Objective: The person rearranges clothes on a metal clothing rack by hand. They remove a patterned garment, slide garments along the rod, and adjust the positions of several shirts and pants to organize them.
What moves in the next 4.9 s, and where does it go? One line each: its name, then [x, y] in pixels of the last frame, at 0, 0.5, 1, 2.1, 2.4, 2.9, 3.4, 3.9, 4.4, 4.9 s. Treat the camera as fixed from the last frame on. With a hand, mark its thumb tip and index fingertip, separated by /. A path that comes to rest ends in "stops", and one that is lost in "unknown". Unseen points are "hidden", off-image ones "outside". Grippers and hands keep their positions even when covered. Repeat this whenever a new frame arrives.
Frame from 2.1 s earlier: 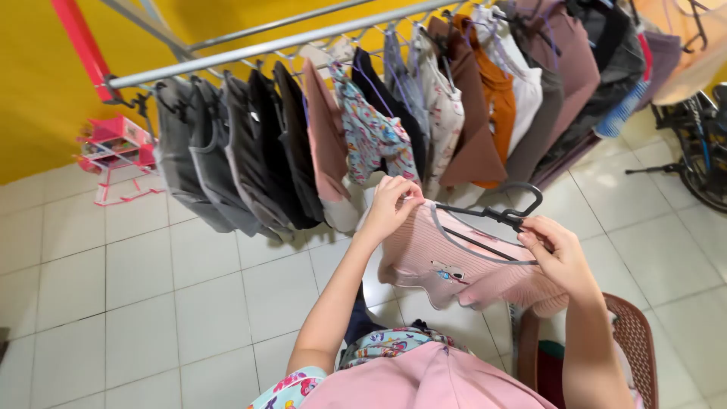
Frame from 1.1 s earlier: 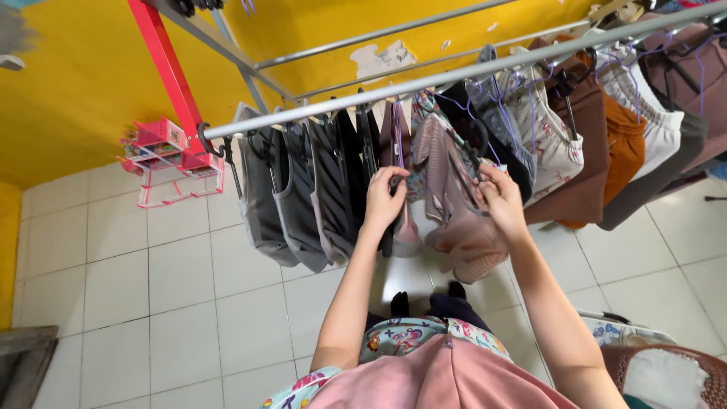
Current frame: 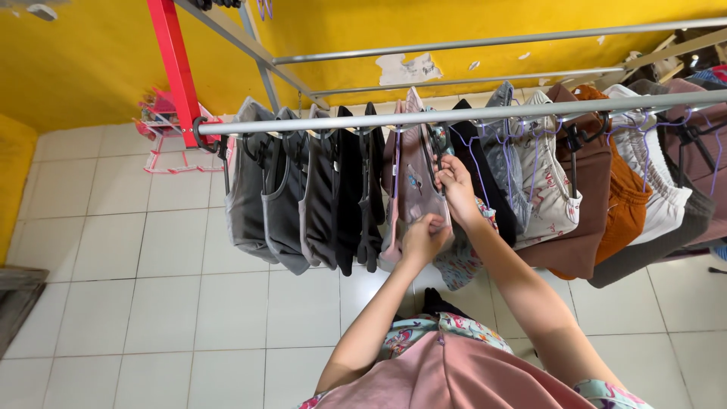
light blue patterned pants on purple hanger: [463, 244] [463, 244] [463, 244] [455, 196] [450, 184] [440, 169] [450, 164] [459, 167] [501, 169] [468, 198]
black garment on purple hanger: [479, 170] [479, 170] [475, 169] [476, 197] stops
left hand: [449, 231]/[442, 223] [442, 229]/[438, 223] [442, 222]/[425, 201] [417, 244]/[412, 226] [428, 231]/[426, 218] [446, 219]/[448, 211] [449, 219]/[449, 215] [443, 214]/[443, 211] stops
right hand: [438, 173]/[437, 158] [433, 172]/[433, 155] [490, 211]/[494, 193] [457, 223]/[463, 217] [477, 173]/[480, 153] [463, 103]/[460, 104] [440, 112]/[442, 100] [435, 108]/[438, 103] [446, 171]/[451, 147] [439, 187]/[438, 173]

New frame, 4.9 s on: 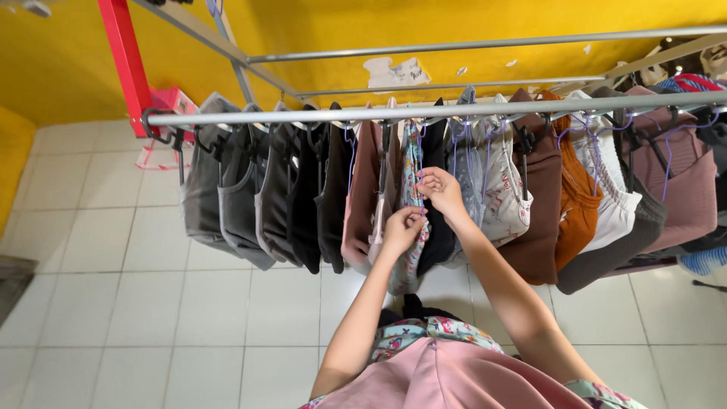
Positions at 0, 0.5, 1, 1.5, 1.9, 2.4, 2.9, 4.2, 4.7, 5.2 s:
light blue patterned pants on purple hanger: [412, 187] [406, 172] [434, 229] [481, 289] [538, 342] [589, 386] [578, 370] [679, 364] [688, 364] outside
dusty pink ribbed top on black hanger: [676, 182] [676, 182] [676, 182] [676, 182] [676, 182] [676, 182] [676, 182] [676, 182] [645, 171] [630, 170]
black garment on purple hanger: [437, 227] [437, 227] [437, 227] [437, 227] [437, 227] [449, 184] [453, 193] [433, 193] stops
cream floral shorts: [505, 187] [505, 187] [505, 187] [505, 187] [505, 187] [505, 187] [505, 187] [491, 197] [482, 180] [482, 180]
brown garment on hanger: [540, 199] [540, 199] [540, 199] [540, 199] [540, 199] [540, 199] [540, 199] [520, 168] [500, 185] [500, 185]
left hand: [425, 219]/[424, 212] [426, 222]/[426, 216] [397, 199]/[396, 181] [429, 227]/[434, 215] [474, 264]/[484, 258] [499, 266]/[507, 252] [502, 257]/[511, 241] [565, 231]/[564, 209] [666, 232]/[664, 208] [691, 178]/[670, 152]
right hand: [417, 187]/[416, 173] [419, 197]/[418, 186] [462, 231]/[458, 217] [535, 302]/[532, 291] [633, 395]/[630, 386] outside outside/[701, 406] outside outside outside

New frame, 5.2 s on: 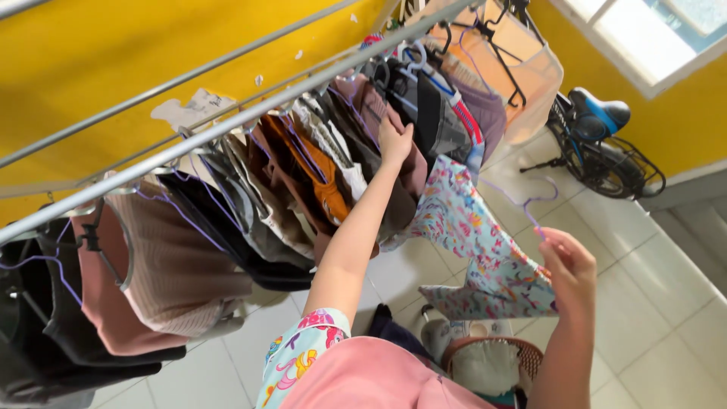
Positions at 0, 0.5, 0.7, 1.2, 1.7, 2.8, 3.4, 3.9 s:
light blue patterned pants on purple hanger: [483, 244] [488, 216] [480, 215] [500, 231] [428, 205] [366, 135] [361, 140] [361, 140]
dusty pink ribbed top on black hanger: [386, 131] [381, 111] [380, 116] [385, 187] [373, 209] [378, 211] [412, 210] [452, 267]
left hand: [410, 123]/[389, 109] [413, 122]/[391, 106] [416, 143]/[404, 129] [410, 215]/[396, 197] [404, 253]/[386, 232] [407, 238]/[386, 221] [456, 251]/[447, 224] [397, 245]/[396, 232]
right hand: [542, 243]/[538, 233] [546, 222]/[544, 211] [543, 218]/[537, 210] [588, 211]/[579, 197] [469, 170]/[457, 163] [388, 128]/[390, 108] [434, 212]/[431, 204] [495, 264]/[489, 263]

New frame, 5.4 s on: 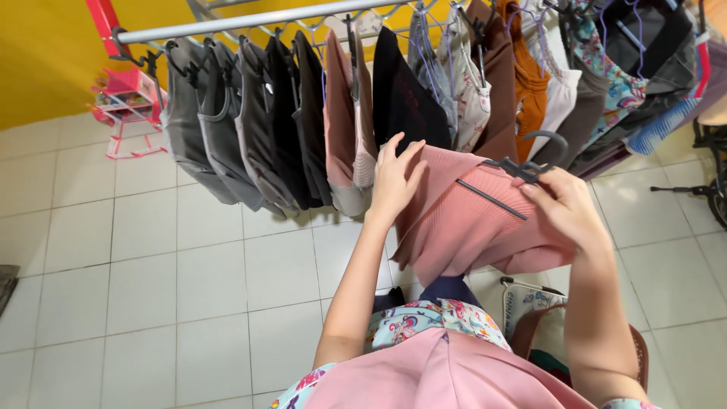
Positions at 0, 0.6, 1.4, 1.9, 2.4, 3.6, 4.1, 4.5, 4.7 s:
pale pink striped top on black hanger: [361, 125] [361, 125] [355, 87] [365, 110] stops
dusty pink ribbed top on black hanger: [477, 216] [412, 157] [379, 121] [382, 113] [385, 106] stops
black garment on purple hanger: [403, 97] [403, 97] [403, 97] [403, 97] [406, 65] [422, 116] stops
brown garment on hanger: [498, 91] [498, 91] [498, 91] [498, 91] [498, 91] [498, 91] [488, 59] [489, 65] [510, 61]
rust orange shorts: [528, 91] [528, 91] [528, 91] [528, 91] [528, 91] [519, 90] [534, 40] [529, 50] [546, 39]
white elastic-waist shorts: [557, 85] [557, 85] [557, 85] [557, 85] [557, 85] [567, 47] [591, 41] [586, 40] [598, 31]
left hand: [422, 162]/[423, 142] [383, 120]/[372, 98] [364, 122]/[363, 100] [372, 124]/[368, 108] [431, 115]/[437, 103] [500, 117]/[504, 98] [533, 81]/[514, 57] [534, 88]/[529, 82] [543, 82]/[528, 60]
right hand: [525, 186]/[515, 182] [427, 134]/[423, 128] [388, 89]/[382, 87] [385, 86]/[385, 68] [471, 120]/[479, 96] [527, 110]/[556, 97] [557, 104]/[561, 101] [546, 110]/[561, 92] [546, 112]/[556, 105]

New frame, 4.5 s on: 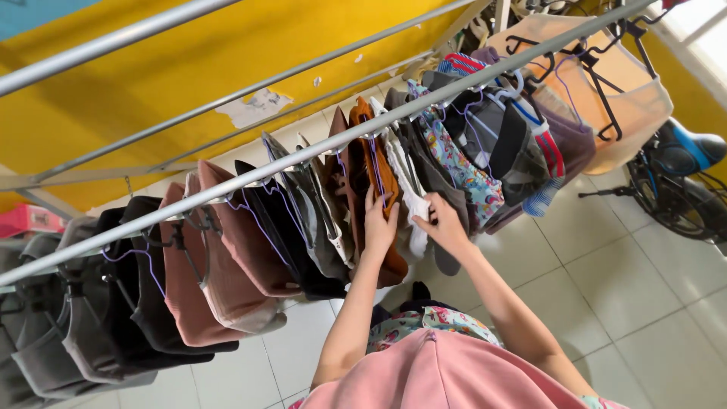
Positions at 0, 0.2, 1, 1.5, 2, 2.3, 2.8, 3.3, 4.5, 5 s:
brown garment on hanger: [346, 187] [356, 195] [397, 197] stops
rust orange shorts: [378, 170] [382, 171] [422, 183] stops
white elastic-waist shorts: [407, 187] [408, 187] [400, 172] stops
dark gray pants: [437, 182] [437, 182] [463, 208] [458, 207] [429, 171] stops
gray camouflage shorts with black waistband: [509, 148] [509, 148] [509, 148] [509, 148] [536, 159] [499, 141] [492, 132] [473, 135] stops
blue garment with red stripes: [549, 153] [549, 153] [549, 153] [549, 153] [577, 152] [603, 143] [603, 143] [560, 159] [514, 160] [514, 160]
peach top on black hanger: [613, 100] [613, 100] [613, 100] [613, 100] [613, 100] [613, 100] [613, 100] [613, 100] [573, 126] [572, 131]
left hand: [396, 202]/[391, 192] [396, 205]/[376, 187] [439, 125]/[422, 115] [428, 127]/[429, 115] [515, 164]/[511, 147] [525, 140]/[504, 116] [513, 149]/[501, 147] [534, 156]/[542, 139] [537, 170]/[549, 160] [645, 40]/[646, 20]
right hand: [414, 218]/[424, 197] [413, 221]/[420, 214] [479, 231]/[484, 217] [491, 224]/[500, 203] [569, 175]/[587, 157] [527, 190]/[531, 178] [500, 196]/[516, 212] [545, 196]/[560, 182] [631, 145]/[663, 132] [624, 143]/[624, 135]

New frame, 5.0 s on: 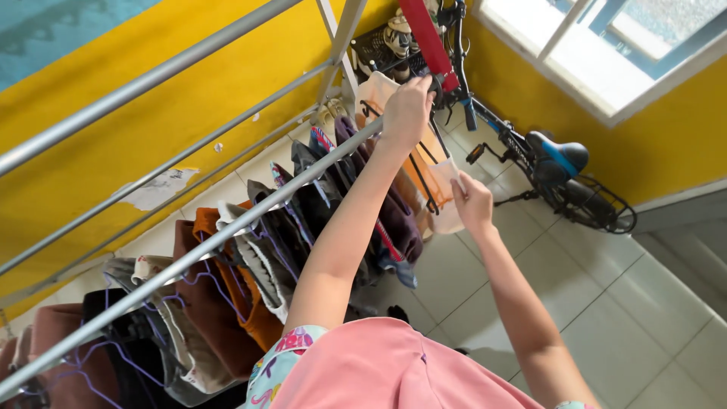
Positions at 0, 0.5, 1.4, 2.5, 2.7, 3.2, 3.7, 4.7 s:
cream floral shorts: [187, 329] [187, 329] [187, 329] [187, 329] [142, 321] [144, 333] stops
brown garment on hanger: [216, 307] [216, 307] [216, 307] [216, 307] [216, 307] [165, 299] [162, 317] [161, 314]
rust orange shorts: [241, 284] [241, 284] [241, 284] [241, 284] [150, 336] outside stops
left hand: [432, 93]/[429, 75] [419, 135]/[426, 94] [362, 237]/[358, 216] [203, 360]/[179, 350] [183, 372]/[170, 361] [235, 335]/[222, 317] [222, 362]/[221, 342] [210, 366]/[200, 338]
right hand: [454, 181]/[455, 172] [449, 180]/[459, 163] [403, 204]/[405, 189] [234, 334]/[227, 297] [209, 316]/[198, 293] [187, 262]/[181, 241] [201, 303]/[212, 289] [220, 302]/[217, 304]

